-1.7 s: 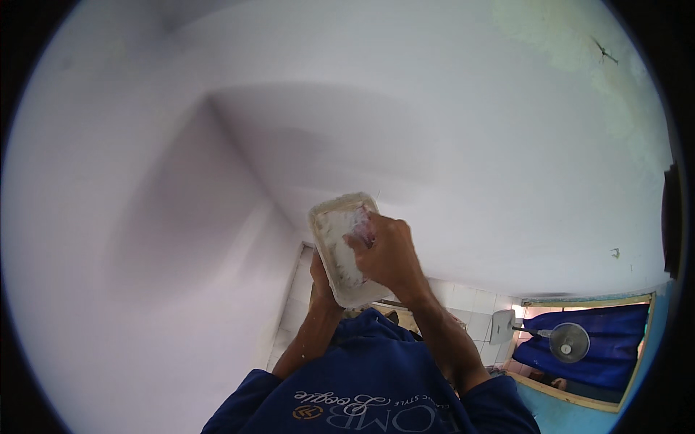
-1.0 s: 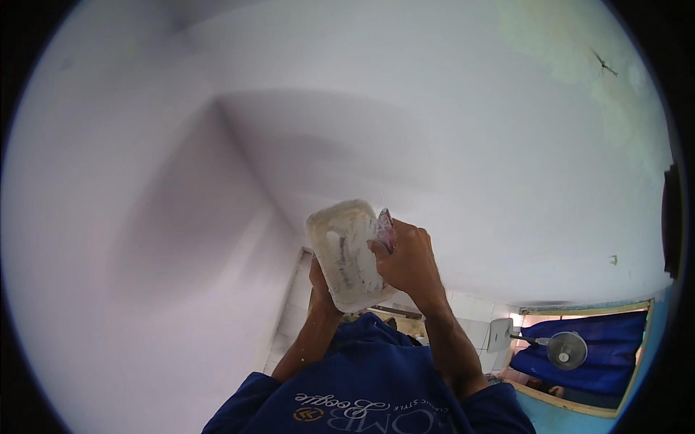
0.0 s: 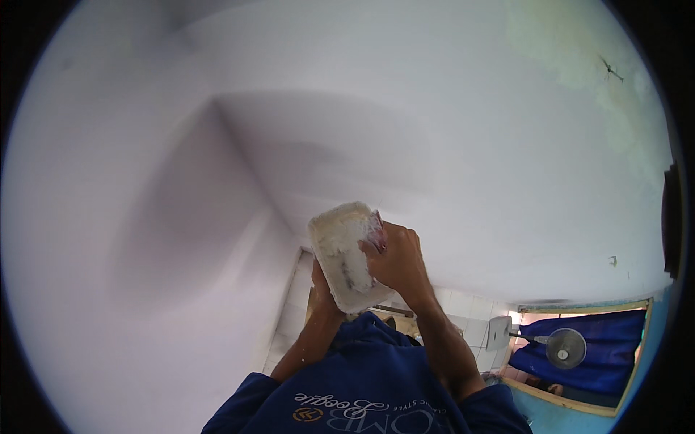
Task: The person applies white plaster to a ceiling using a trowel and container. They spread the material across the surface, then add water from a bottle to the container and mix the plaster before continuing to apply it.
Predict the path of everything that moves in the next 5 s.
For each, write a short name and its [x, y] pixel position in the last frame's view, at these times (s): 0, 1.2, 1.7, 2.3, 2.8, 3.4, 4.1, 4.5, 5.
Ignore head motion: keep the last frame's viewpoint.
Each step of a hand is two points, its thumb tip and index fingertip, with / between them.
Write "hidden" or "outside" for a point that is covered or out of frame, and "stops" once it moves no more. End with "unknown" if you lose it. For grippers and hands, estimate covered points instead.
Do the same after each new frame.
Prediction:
rectangular plastic plaster container: [350, 257] [346, 277] [352, 255] [344, 256] [350, 250] [353, 244] [351, 245] [346, 245] [344, 246]
red plaster-covered scraper trowel: [365, 241] [362, 264] [371, 239] [352, 240] [358, 234] [368, 225] [355, 226] [349, 226] [348, 232]
left hand: [316, 249]/[344, 233] [315, 264]/[343, 250] [315, 245]/[348, 227] [310, 245]/[340, 228] [315, 239]/[342, 224] [318, 239]/[349, 221] [315, 235]/[347, 220] stops
right hand: [361, 242]/[368, 240] [359, 266]/[369, 262] [368, 240]/[376, 240] [352, 243]/[359, 234] [358, 238]/[370, 235] [369, 234]/[377, 227] [355, 230]/[366, 228] [351, 226]/[361, 225] [348, 231]/[358, 230]

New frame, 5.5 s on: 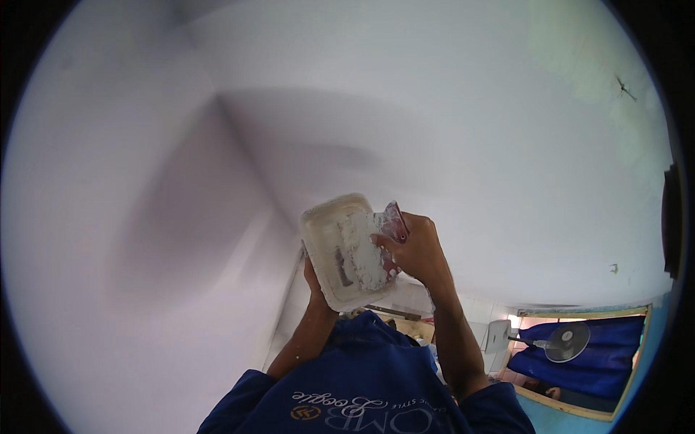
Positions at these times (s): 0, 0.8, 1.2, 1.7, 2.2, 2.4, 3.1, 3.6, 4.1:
rectangular plastic plaster container: [345, 253] [339, 250] [328, 277] [308, 300] [309, 313] [308, 323] [276, 333] [296, 319] [263, 315]
red plaster-covered scraper trowel: [375, 244] [379, 227] [379, 220] [352, 311] [363, 286] [364, 281] [330, 344] [330, 314] [343, 334]
left hand: [309, 245]/[340, 229] [302, 243]/[327, 224] [292, 271]/[315, 254] [271, 294]/[302, 273] [267, 302]/[294, 282] [268, 311]/[292, 290] [242, 326]/[263, 307] [259, 311]/[281, 294] [226, 309]/[254, 289]
right hand: [373, 236]/[387, 238] [384, 220]/[391, 222] [388, 213]/[394, 215] [369, 337]/[350, 333] [376, 311]/[362, 305] [377, 307]/[363, 302] [344, 346]/[347, 338] [337, 312]/[345, 306] [349, 327]/[354, 323]

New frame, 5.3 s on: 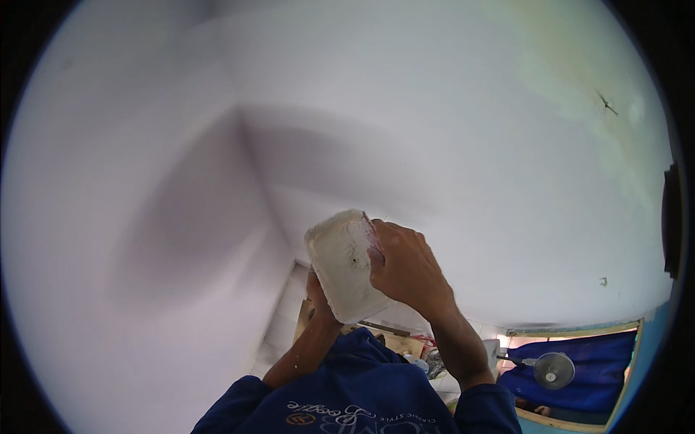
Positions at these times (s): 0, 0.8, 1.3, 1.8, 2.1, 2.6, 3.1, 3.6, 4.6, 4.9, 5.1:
rectangular plastic plaster container: [350, 266] [347, 258] [334, 269] [324, 269] [328, 272] [320, 274] [325, 263] [322, 266] [317, 271] [309, 269] [307, 267]
red plaster-covered scraper trowel: [369, 243] [367, 238] [332, 255] [327, 261] [334, 261] [326, 265] [326, 250] [328, 250] [313, 256] [302, 254] [301, 254]
left hand: [312, 261]/[339, 242] [310, 248]/[339, 230] [298, 255]/[326, 240] [291, 256]/[319, 241] [294, 258]/[323, 245] [289, 260]/[317, 246] [292, 250]/[323, 235] unknown
right hand: [374, 250]/[376, 240] [375, 246]/[372, 227] [339, 265]/[347, 252] [333, 263]/[340, 248] [339, 265]/[343, 247] [330, 270]/[334, 254] [332, 257]/[336, 239] [335, 259]/[339, 234] [316, 263]/[322, 243] [305, 263]/[311, 244] [305, 263]/[310, 246]

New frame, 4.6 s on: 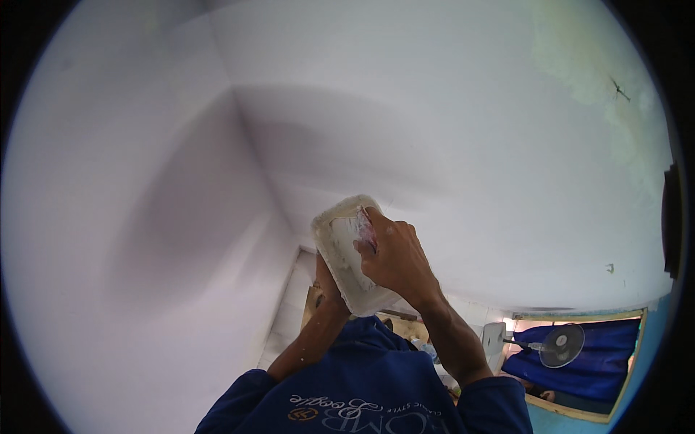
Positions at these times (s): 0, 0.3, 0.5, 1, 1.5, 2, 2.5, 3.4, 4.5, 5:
rectangular plastic plaster container: [354, 256] [344, 255] [341, 252] [351, 250] [379, 233] [373, 227] [378, 225] [357, 233] [371, 227] [374, 227]
red plaster-covered scraper trowel: [356, 238] [342, 236] [340, 237] [350, 227] [418, 195] [372, 213] [393, 203] [367, 212] [381, 202] [385, 203]
left hand: [317, 241]/[348, 223] [308, 241]/[337, 222] [308, 240]/[337, 222] [314, 238]/[343, 220] [339, 218]/[371, 201] [338, 218]/[366, 199] [342, 211]/[371, 194] [321, 219]/[351, 203] [333, 211]/[363, 197] [336, 209]/[364, 194]
right hand: [361, 246]/[366, 222] [347, 247]/[352, 224] [346, 247]/[351, 226] [354, 236]/[359, 215] [420, 200]/[424, 175] [379, 228]/[378, 201] [397, 209]/[402, 188] [370, 219]/[376, 194] [386, 210]/[391, 184] [388, 211]/[393, 185]

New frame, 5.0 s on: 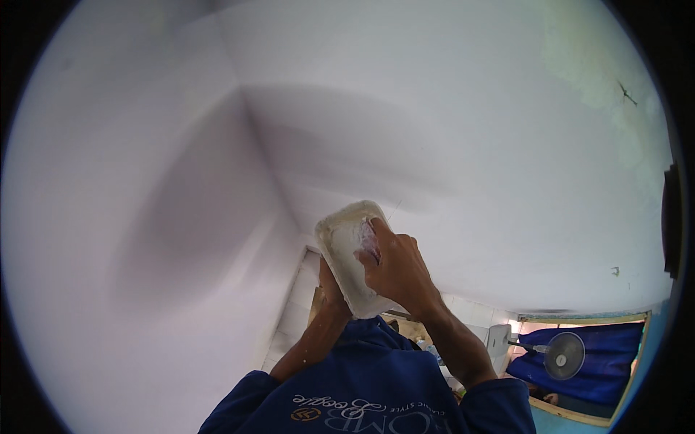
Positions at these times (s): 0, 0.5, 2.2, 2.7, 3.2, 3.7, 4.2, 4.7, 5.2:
rectangular plastic plaster container: [356, 259] [363, 260] [359, 273] [338, 263] [328, 263] [314, 280] [315, 286] [340, 292] [340, 297]
red plaster-covered scraper trowel: [361, 245] [391, 237] [360, 256] [343, 244] [351, 249] [321, 259] [309, 277] [344, 273] [342, 298]
left hand: [320, 244]/[348, 228] [325, 245]/[354, 232] [322, 256]/[353, 238] [298, 243]/[332, 225] [282, 245]/[320, 226] [271, 260]/[308, 243] [276, 267]/[315, 250] [298, 270]/[334, 255] [300, 279]/[334, 260]
right hand: [362, 253]/[369, 227] [391, 243]/[396, 223] [362, 268]/[369, 253] [347, 245]/[355, 235] [348, 254]/[357, 243] [314, 268]/[327, 256] [313, 282]/[324, 271] [344, 281]/[353, 265] [343, 299]/[354, 284]

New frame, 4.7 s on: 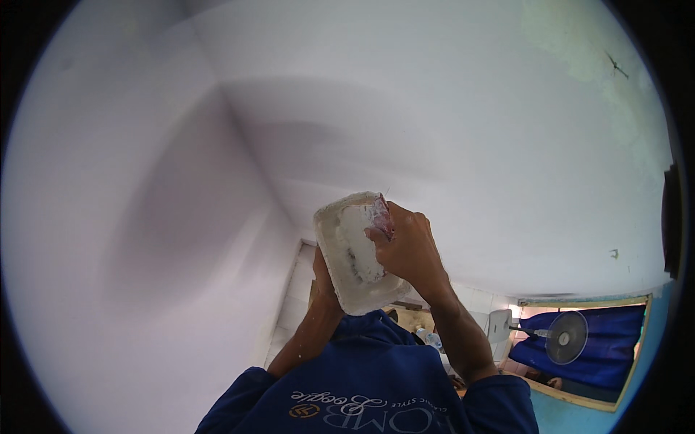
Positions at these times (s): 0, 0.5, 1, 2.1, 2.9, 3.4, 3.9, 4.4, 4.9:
rectangular plastic plaster container: [361, 254] [361, 259] [362, 273] [345, 284] [348, 281] [335, 280] [349, 278] [383, 271] [394, 275]
red plaster-covered scraper trowel: [368, 228] [367, 252] [370, 264] [344, 273] [358, 272] [340, 279] [368, 265] [403, 252] [419, 259]
left hand: [320, 234]/[353, 220] [322, 242]/[353, 225] [323, 256]/[351, 241] [310, 268]/[338, 251] [306, 268]/[335, 251] [300, 266]/[326, 248] [312, 261]/[338, 246] [346, 255]/[372, 248] [366, 263]/[387, 253]
right hand: [369, 235]/[375, 221] [369, 252]/[377, 239] [369, 268]/[367, 254] [347, 278]/[356, 276] [352, 278]/[359, 273] [339, 283]/[348, 278] [372, 264]/[377, 255] [401, 256]/[410, 257] [420, 265]/[427, 265]

